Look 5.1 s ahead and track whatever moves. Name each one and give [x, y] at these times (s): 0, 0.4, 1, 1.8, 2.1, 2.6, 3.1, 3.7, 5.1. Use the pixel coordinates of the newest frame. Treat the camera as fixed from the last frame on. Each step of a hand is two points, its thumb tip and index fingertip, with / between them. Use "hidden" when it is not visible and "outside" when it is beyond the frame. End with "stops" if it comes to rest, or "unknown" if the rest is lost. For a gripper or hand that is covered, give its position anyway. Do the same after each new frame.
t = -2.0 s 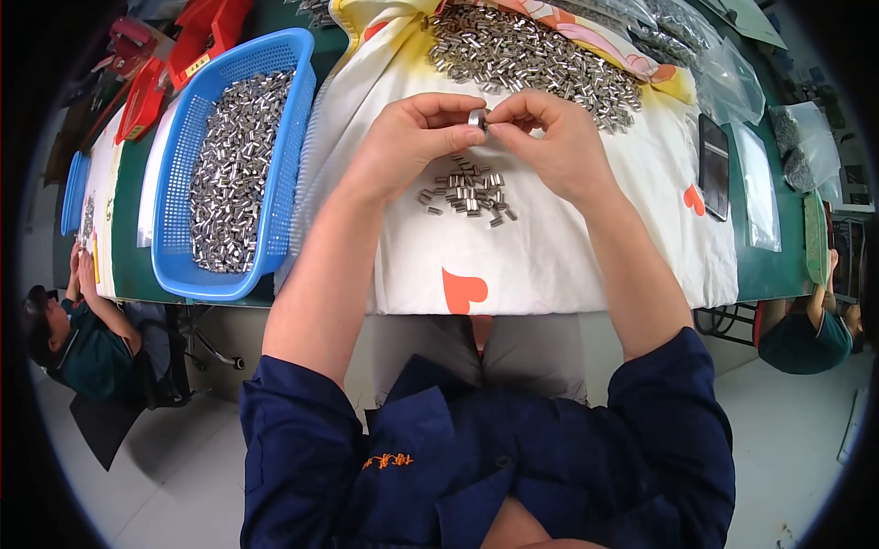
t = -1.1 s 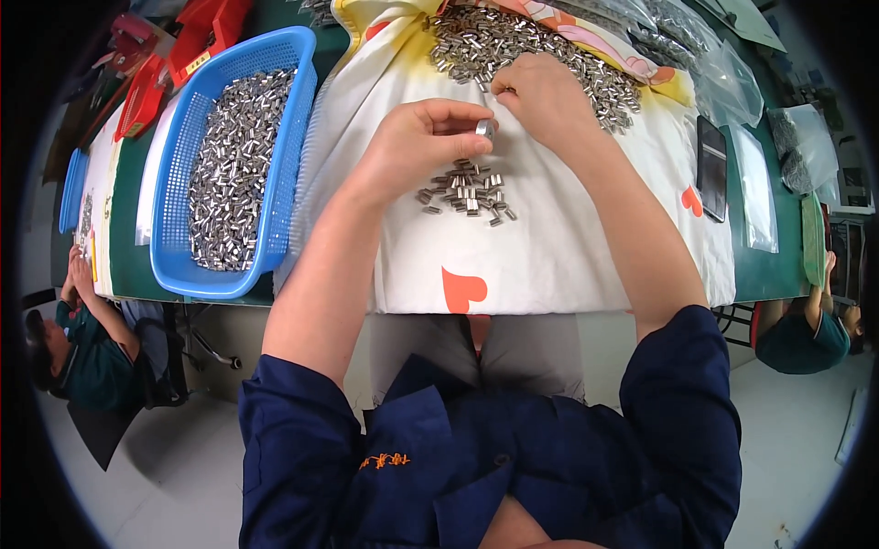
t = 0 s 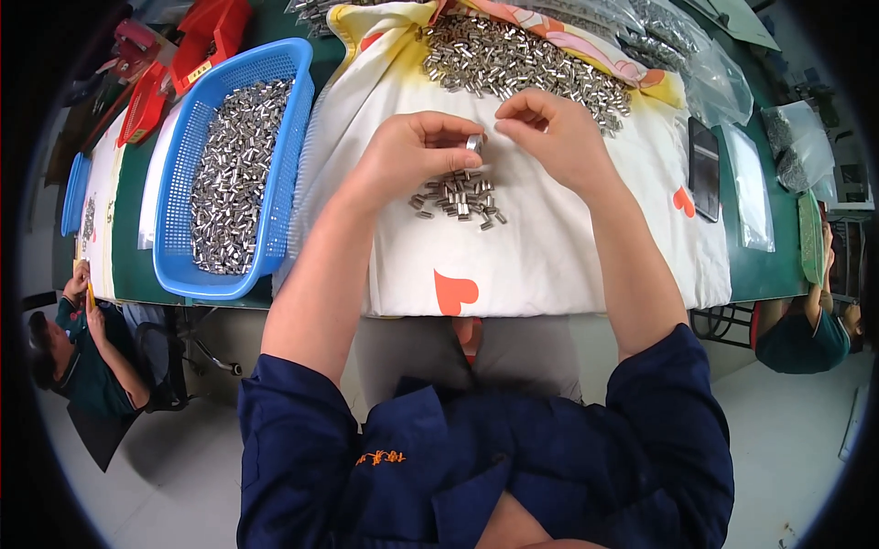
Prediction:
round metal ring gauge: [475, 143] [478, 134] [468, 125] [472, 158] [473, 154] [471, 133] [474, 136] [457, 148] [476, 173]
small metal sleeve: hidden hidden hidden hidden [510, 114] [483, 121] hidden hidden hidden
left hand: [472, 158]/[476, 135] [475, 150]/[481, 128] [463, 139]/[466, 112] [466, 175]/[472, 146] [474, 168]/[477, 144] [469, 143]/[471, 118] [470, 145]/[474, 123] [445, 163]/[452, 134] [467, 186]/[479, 160]
right hand: [505, 125]/[504, 118] [485, 91]/[493, 90] [486, 137]/[486, 128] [515, 113]/[516, 103] [509, 119]/[513, 113] [502, 131]/[496, 122] [492, 140]/[492, 132] [592, 109]/[612, 90] [572, 148]/[575, 134]

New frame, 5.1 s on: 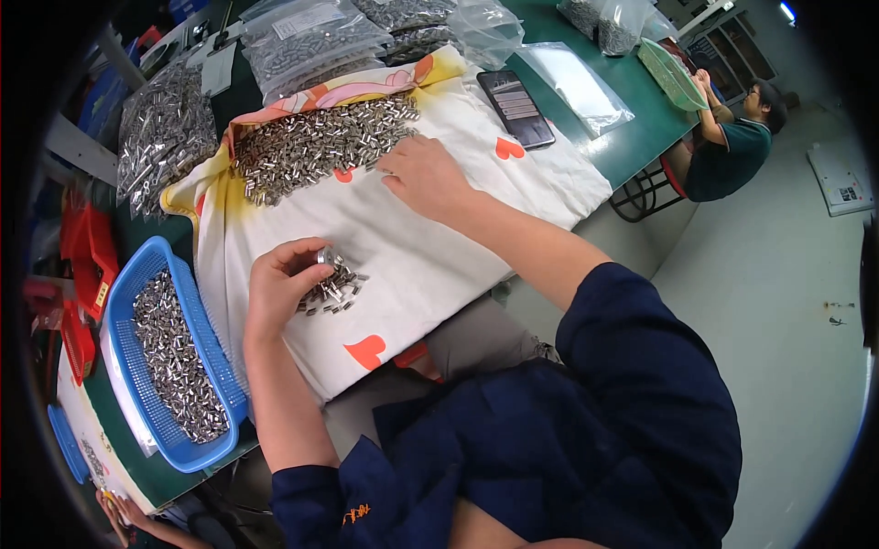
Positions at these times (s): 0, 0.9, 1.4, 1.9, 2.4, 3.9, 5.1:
round metal ring gauge: [325, 257] [298, 243] [289, 248] [308, 241] [292, 246] [404, 193] [404, 193]
left hand: [327, 269]/[324, 244] [298, 256]/[293, 231] [286, 264]/[277, 236] [311, 252]/[303, 229] [292, 253]/[293, 228] [338, 280]/[344, 261] [391, 359]/[405, 349]
right hand: [388, 180]/[383, 166] [357, 183]/[347, 176] [309, 241]/[303, 239] [323, 238]/[320, 231] [316, 223]/[310, 220] [364, 241]/[342, 215] [353, 299]/[342, 285]

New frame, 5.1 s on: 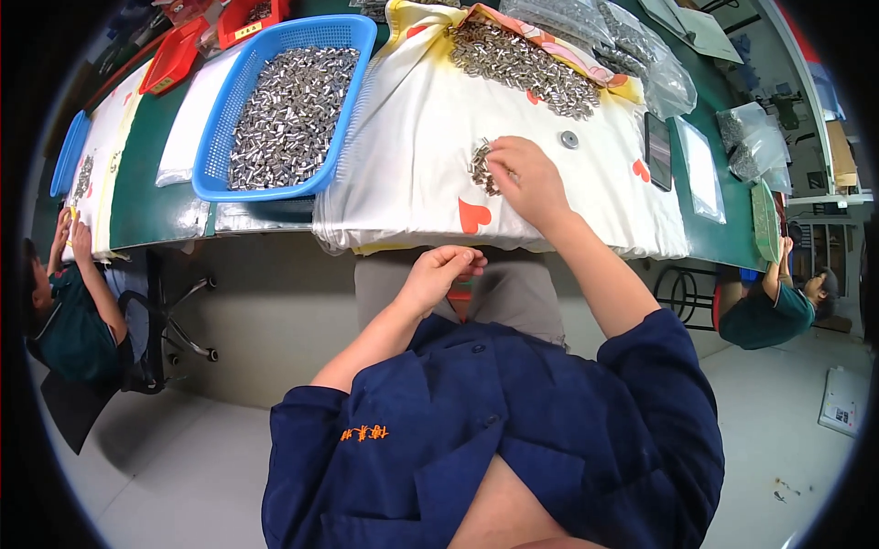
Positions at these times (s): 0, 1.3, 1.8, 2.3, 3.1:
small bunch of metal sleeves: [485, 167] hidden hidden [506, 254] [462, 249]
left hand: [467, 250]/[481, 252] [490, 214]/[527, 227] [484, 227]/[509, 229] [503, 226]/[530, 233] [458, 222]/[481, 226]
right hand: [485, 176]/[484, 161] [492, 204]/[487, 194] [492, 265]/[487, 256] [516, 215]/[512, 191] [460, 168]/[455, 159]

